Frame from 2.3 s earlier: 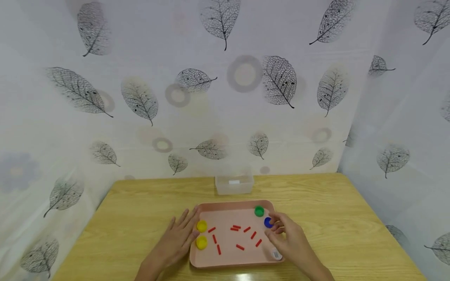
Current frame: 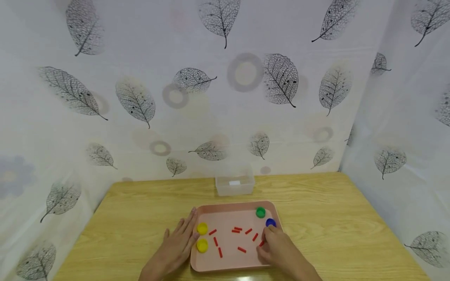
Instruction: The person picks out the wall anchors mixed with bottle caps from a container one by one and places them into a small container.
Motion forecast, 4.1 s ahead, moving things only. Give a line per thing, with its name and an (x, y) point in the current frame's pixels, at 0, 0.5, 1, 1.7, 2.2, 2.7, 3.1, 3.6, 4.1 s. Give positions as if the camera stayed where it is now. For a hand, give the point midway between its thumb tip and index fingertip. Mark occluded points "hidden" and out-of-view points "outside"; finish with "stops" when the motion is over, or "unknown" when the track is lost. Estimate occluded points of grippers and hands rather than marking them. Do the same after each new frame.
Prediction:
red wall anchor: (262, 244) (260, 238) (258, 227) (258, 199) (252, 185) (245, 176) (241, 174) (238, 174) (238, 184)
right hand: (260, 247) (257, 242) (258, 230) (257, 203) (252, 189) (244, 178) (240, 175) stops

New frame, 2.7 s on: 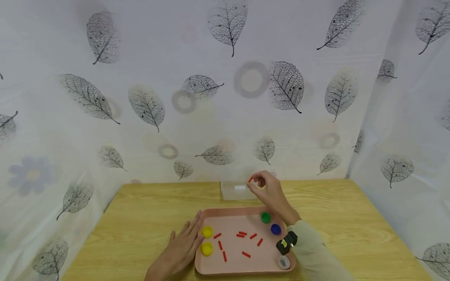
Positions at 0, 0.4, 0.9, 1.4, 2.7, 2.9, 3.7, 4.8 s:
red wall anchor: (250, 180) (246, 178) (244, 178) (243, 187) hidden hidden hidden hidden
right hand: (249, 182) (246, 179) (243, 180) (243, 180) (257, 195) (260, 203) (266, 225) (264, 240)

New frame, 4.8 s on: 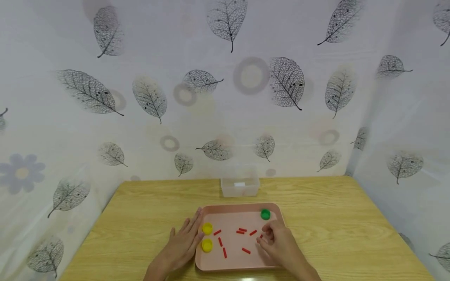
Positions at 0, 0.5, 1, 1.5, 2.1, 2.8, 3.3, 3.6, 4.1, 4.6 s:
red wall anchor: (260, 237) (260, 237) (260, 238) (261, 238) (265, 226) (264, 207) (258, 192) (255, 185) (248, 178) (246, 174)
right hand: (260, 237) (259, 242) (259, 242) (259, 242) (265, 230) (263, 210) (259, 196) (255, 189) (248, 182) (245, 176)

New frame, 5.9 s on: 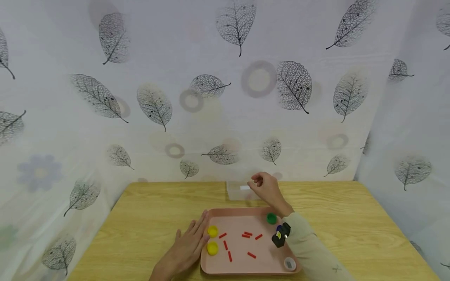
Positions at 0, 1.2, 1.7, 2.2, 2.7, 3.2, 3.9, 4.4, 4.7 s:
red wall anchor: (252, 255) (252, 255) (252, 255) (252, 255) (252, 255) (252, 255) (251, 254) (252, 252) (256, 245)
right hand: (250, 182) (258, 206) (260, 224) (257, 240) (254, 248) (252, 256) (252, 258) (253, 255) (259, 249)

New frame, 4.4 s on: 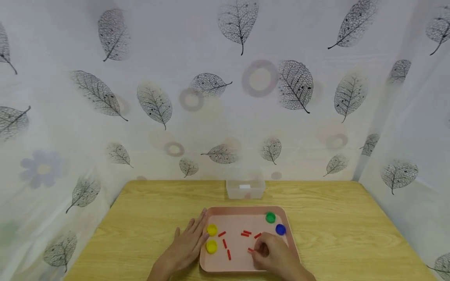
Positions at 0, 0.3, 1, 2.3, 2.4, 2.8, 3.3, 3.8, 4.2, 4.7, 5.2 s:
red wall anchor: (252, 251) (256, 244) (259, 216) (253, 181) (253, 179) (254, 182) (248, 177) (239, 181) stops
right hand: (252, 254) (259, 248) (263, 221) (256, 184) (255, 183) (255, 185) (251, 181) (251, 181) (252, 182) (254, 193) (260, 212)

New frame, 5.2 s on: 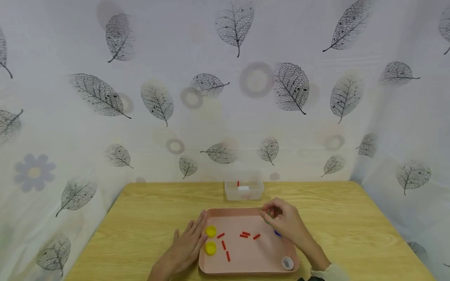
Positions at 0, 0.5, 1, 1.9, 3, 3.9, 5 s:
red wall anchor: (257, 237) (257, 237) (257, 237) (257, 239) (259, 226) (255, 184) (251, 180)
right hand: (261, 214) (261, 228) (259, 235) (258, 242) (261, 228) (257, 187) (252, 183)

